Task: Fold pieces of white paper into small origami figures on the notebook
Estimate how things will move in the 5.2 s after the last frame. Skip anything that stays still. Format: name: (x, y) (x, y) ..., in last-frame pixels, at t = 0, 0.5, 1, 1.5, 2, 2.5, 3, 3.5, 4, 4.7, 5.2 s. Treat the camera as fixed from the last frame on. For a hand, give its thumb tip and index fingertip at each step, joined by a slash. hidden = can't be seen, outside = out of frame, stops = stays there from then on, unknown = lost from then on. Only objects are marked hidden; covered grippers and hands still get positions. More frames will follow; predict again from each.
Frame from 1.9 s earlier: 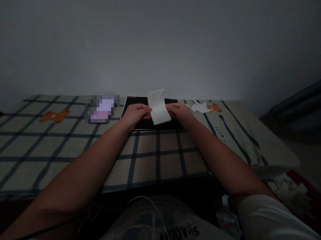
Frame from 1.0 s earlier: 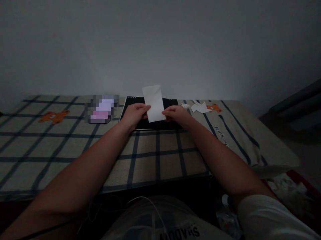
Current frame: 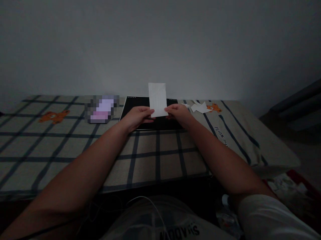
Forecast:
white rectangular paper: (158, 100) (160, 98) (160, 114) (157, 118) (154, 120) stops
left hand: (155, 110)/(154, 112) (155, 112)/(154, 113) (148, 111)/(151, 110) (151, 113)/(152, 105) (155, 120)/(156, 114) (157, 123)/(155, 111) (157, 121)/(156, 111) (157, 123)/(160, 115) (157, 123)/(160, 114) unknown
right hand: (163, 109)/(165, 111) (163, 109)/(166, 111) (169, 104)/(167, 103) (163, 117)/(160, 111) (159, 123)/(159, 122) (159, 123)/(157, 121) (160, 123)/(159, 123) (161, 120)/(161, 123) (162, 115)/(160, 114) (161, 115)/(159, 112) (160, 118)/(159, 117)

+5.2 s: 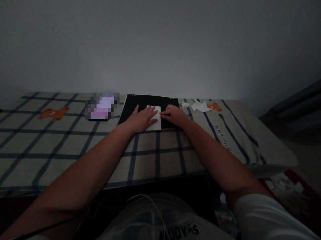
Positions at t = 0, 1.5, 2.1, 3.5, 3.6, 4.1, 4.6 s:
right hand: (160, 116)/(159, 115) (160, 129)/(159, 116) (158, 128)/(159, 117) (162, 119)/(163, 120) (162, 118)/(163, 120) (162, 117)/(163, 118) (163, 116)/(163, 117)

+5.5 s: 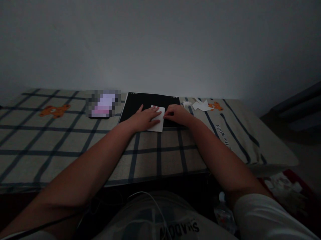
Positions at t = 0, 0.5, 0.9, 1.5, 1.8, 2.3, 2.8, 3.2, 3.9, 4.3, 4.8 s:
white rectangular paper: (156, 118) (156, 118) (156, 118) (156, 116) (155, 116) (153, 115) (153, 114) (154, 115) (158, 111) stops
right hand: (164, 117)/(164, 118) (164, 113)/(164, 115) (165, 110)/(164, 111) (164, 112)/(162, 113) (164, 114)/(161, 116) (162, 119)/(160, 121) (163, 126)/(164, 128) (163, 116)/(159, 116) (163, 116)/(161, 117) (164, 115)/(161, 105) (166, 113)/(164, 104)

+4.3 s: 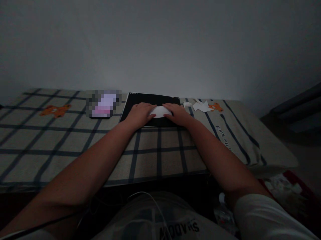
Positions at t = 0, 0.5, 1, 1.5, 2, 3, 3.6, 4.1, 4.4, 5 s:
white rectangular paper: (160, 112) (161, 113) (160, 112) (160, 114) (160, 114) (159, 113) (160, 113) (163, 116) stops
left hand: (154, 115)/(156, 105) (154, 115)/(156, 105) (154, 115)/(156, 101) (153, 114)/(156, 109) (153, 114)/(153, 112) (153, 118)/(154, 115) (152, 114)/(155, 112) (157, 116)/(159, 114) (157, 118)/(160, 115) (157, 118)/(157, 114)
right hand: (165, 115)/(161, 105) (167, 113)/(164, 104) (167, 113)/(165, 107) (168, 111)/(168, 113) (165, 119)/(166, 115) (165, 118)/(163, 115) (164, 118)/(164, 119) (163, 119)/(163, 120) (162, 119)/(164, 121) (161, 118)/(159, 114)

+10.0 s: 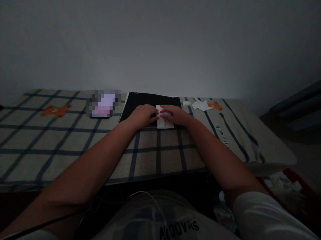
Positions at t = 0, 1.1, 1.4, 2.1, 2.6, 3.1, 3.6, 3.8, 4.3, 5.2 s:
right hand: (161, 116)/(159, 114) (163, 113)/(160, 110) (162, 118)/(159, 114) (160, 119)/(158, 110) (161, 122)/(158, 111) (163, 119)/(160, 113) (164, 113)/(163, 116) (164, 112)/(164, 115) (164, 117)/(166, 121) (165, 125)/(167, 126)

